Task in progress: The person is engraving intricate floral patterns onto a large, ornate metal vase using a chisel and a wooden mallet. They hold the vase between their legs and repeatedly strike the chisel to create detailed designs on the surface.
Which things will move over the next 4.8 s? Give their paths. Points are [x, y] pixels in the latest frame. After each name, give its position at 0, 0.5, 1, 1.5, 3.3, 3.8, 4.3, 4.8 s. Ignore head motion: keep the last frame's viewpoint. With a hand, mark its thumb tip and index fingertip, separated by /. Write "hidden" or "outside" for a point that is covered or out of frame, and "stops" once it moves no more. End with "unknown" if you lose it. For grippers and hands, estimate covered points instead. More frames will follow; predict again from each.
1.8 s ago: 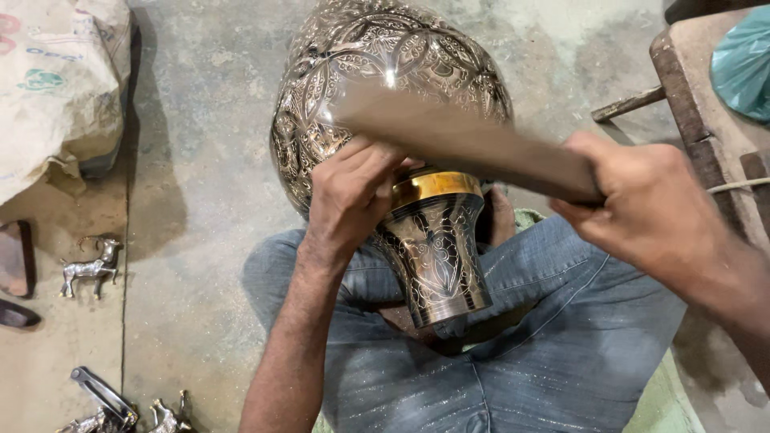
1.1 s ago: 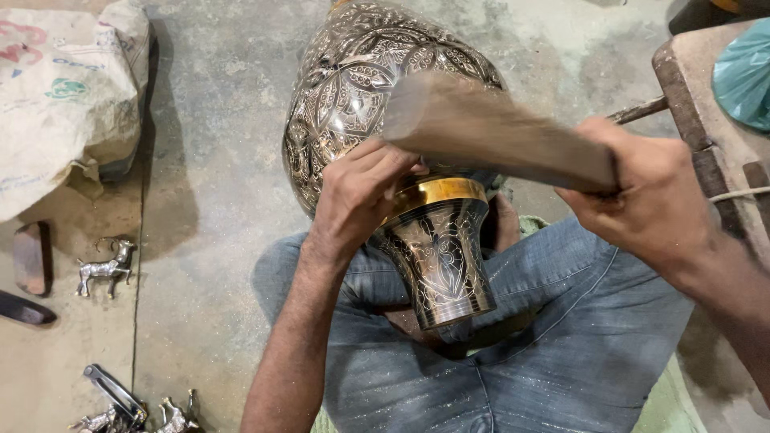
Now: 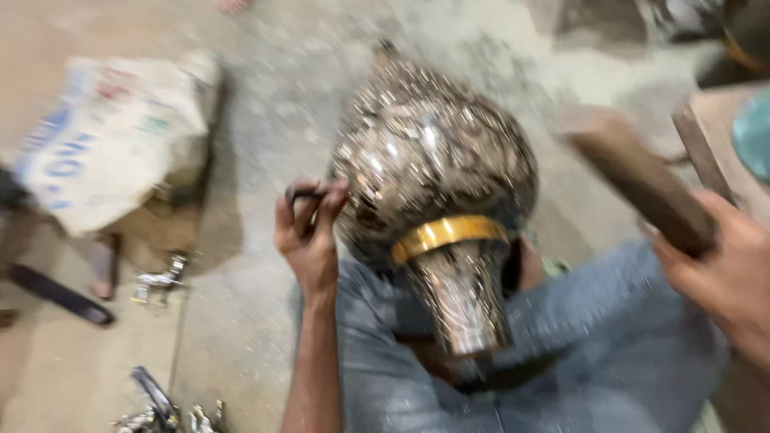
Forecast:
wooden mallet stick: [644, 183] hidden hidden hidden hidden [678, 213] [570, 209] [549, 183]
small steel chisel: [313, 192] [289, 243] [312, 216] [363, 170] [354, 164] [438, 155] [462, 191] [450, 193]
left hand: [327, 200]/[312, 186] [299, 245]/[286, 236] [323, 224]/[312, 204] [374, 183]/[368, 157] [368, 181]/[362, 150] [448, 173]/[448, 146] [467, 199]/[471, 170] [459, 197]/[453, 189]
right hand: [636, 231]/[653, 221] [633, 234]/[647, 230] [631, 244]/[644, 239] [629, 241]/[642, 237] [624, 237]/[637, 233] [624, 280]/[629, 274] [603, 287]/[621, 258] [605, 263]/[597, 223]

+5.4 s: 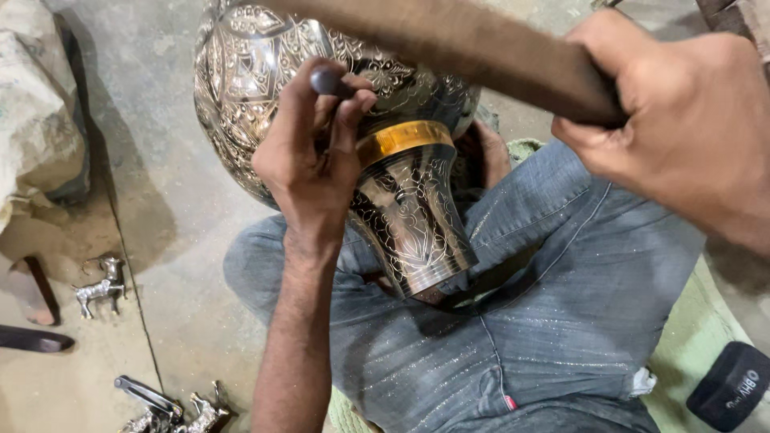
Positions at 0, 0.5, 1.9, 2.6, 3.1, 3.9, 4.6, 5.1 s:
wooden mallet stick: [469, 42] [481, 50] [478, 45] [430, 46] [425, 64] [536, 84] [580, 109] [516, 101]
small steel chisel: [337, 87] [359, 95] [371, 90] [371, 90] [355, 92] [322, 96] [354, 107] [359, 128]
left hand: [352, 92]/[343, 81] [352, 97]/[344, 67] [340, 99]/[356, 67] [357, 98]/[358, 86] [355, 104]/[356, 100] [336, 102]/[333, 79] [345, 116]/[344, 93] [342, 121]/[344, 101]
right hand: [554, 116]/[572, 66] [555, 122]/[575, 74] [552, 110]/[555, 60] [553, 89]/[552, 64] [562, 77]/[557, 52] [563, 137]/[581, 94] [541, 135]/[545, 110] [544, 147]/[551, 115]

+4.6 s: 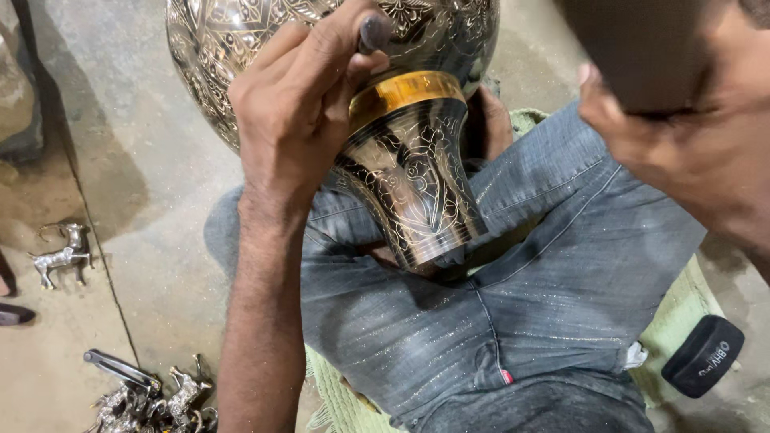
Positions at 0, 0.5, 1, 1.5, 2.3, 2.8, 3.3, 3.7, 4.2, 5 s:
wooden mallet stick: [638, 48] [555, 42] [449, 47] [553, 36] [441, 39] outside [550, 14] outside outside outside
small steel chisel: [369, 37] [374, 66] [377, 63] [381, 60] [323, 25] outside outside outside outside outside
left hand: [357, 51]/[361, 16] [352, 58]/[360, 27] [336, 63]/[354, 23] [362, 66]/[360, 50] [361, 69]/[366, 55] outside outside outside outside outside
right hand: [586, 80]/[595, 50] [582, 99]/[595, 59] [574, 97]/[598, 65] [571, 104]/[590, 62] [570, 50]/outside [613, 43]/[628, 5] [573, 115]/[584, 88] [615, 94]/[623, 49] [638, 56]/[651, 42] [627, 58]/[646, 58]

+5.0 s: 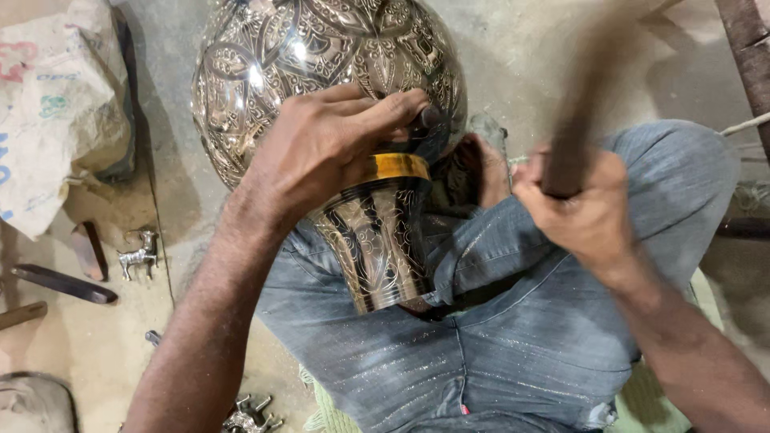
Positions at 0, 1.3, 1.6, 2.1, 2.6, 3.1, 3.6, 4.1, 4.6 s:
wooden mallet stick: [586, 102] [485, 102] [620, 101] [503, 117] [541, 143] [488, 144] [506, 148] [554, 153] [491, 136]
small steel chisel: [426, 119] [414, 104] [420, 103] [399, 112] [413, 142] [426, 146] stops
left hand: [380, 128]/[413, 94] [379, 100]/[404, 99] [387, 108]/[417, 80] [393, 126]/[404, 106] [372, 157]/[400, 127] [384, 147]/[416, 124] [373, 151]/[409, 130] [379, 152]/[416, 126] [385, 151]/[406, 136]
right hand: [528, 171]/[541, 175] [531, 176]/[536, 156] [526, 163]/[538, 154] [520, 194]/[527, 166] [523, 208]/[536, 195] [508, 214]/[512, 198] [516, 216]/[527, 207] [520, 208]/[535, 206] [521, 196]/[534, 196]

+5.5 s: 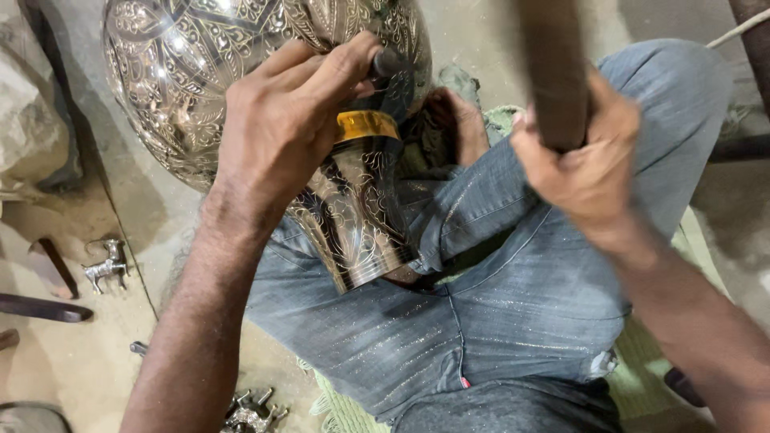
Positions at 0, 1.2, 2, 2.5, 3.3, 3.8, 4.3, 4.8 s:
wooden mallet stick: [553, 60] outside outside [505, 18] [466, 32] outside [464, 31] [550, 81]
small steel chisel: [381, 65] [410, 34] [415, 34] [418, 33] [385, 21] [390, 29] [104, 72] [119, 257]
left hand: [337, 85]/[368, 39] [372, 73]/[390, 7] [362, 61]/[395, 6] [356, 56]/[402, 8] [374, 54]/outside [366, 51]/outside [160, 73]/[121, 58] [130, 247]/[109, 246]
right hand: [520, 123]/[537, 115] [528, 115]/[540, 102] [531, 105]/[547, 98] [534, 101]/[539, 73] [536, 119]/[542, 72] [547, 66]/[567, 69] [526, 122]/[527, 72] [555, 183]/[570, 142]

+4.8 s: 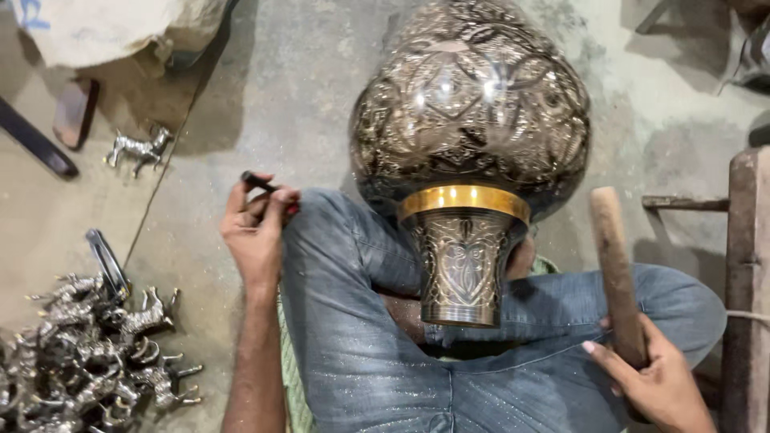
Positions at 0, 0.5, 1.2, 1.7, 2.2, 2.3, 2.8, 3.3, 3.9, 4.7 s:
wooden mallet stick: [617, 283] [558, 160] [514, 120] [469, 153] [527, 135] [537, 138] [470, 155] [526, 135] [450, 144] [486, 134]
small steel chisel: [267, 189] [369, 155] [388, 161] [394, 164] [392, 160] [397, 161] [400, 167] [389, 164] [388, 168] [280, 147]
left hand: [281, 189]/[267, 176] [385, 162]/[371, 140] [397, 162]/[395, 146] [399, 168]/[402, 161] [401, 167]/[399, 150] [403, 167]/[406, 153] [403, 167]/[405, 164] [398, 172]/[389, 152] [398, 164]/[397, 149] [309, 145]/[283, 140]
right hand: [590, 347]/[606, 326] [594, 240]/[621, 205] [592, 176]/[586, 143] [558, 193]/[544, 157] [551, 191]/[539, 158] [550, 192]/[540, 160] [554, 187]/[546, 158] [545, 182]/[537, 153] [565, 182]/[560, 158] [584, 176]/[585, 150]

